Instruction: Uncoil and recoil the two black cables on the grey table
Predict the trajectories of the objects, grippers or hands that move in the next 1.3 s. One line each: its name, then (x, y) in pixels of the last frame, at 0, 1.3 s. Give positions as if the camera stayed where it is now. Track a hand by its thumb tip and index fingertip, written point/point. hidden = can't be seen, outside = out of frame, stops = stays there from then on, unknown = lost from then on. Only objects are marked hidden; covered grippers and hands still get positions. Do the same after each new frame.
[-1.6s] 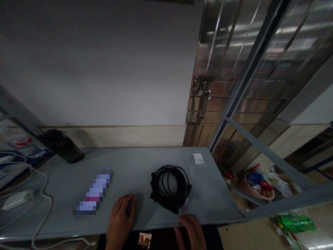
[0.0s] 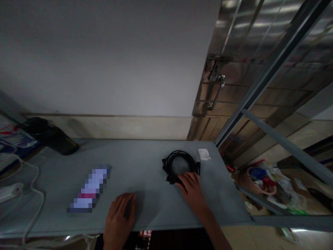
long black cable: (181, 167) (178, 174)
thick black coiled cable: (181, 169) (178, 176)
small black coiled cable: (182, 165) (195, 149)
right hand: (177, 183)/(176, 177) (197, 151)/(195, 155)

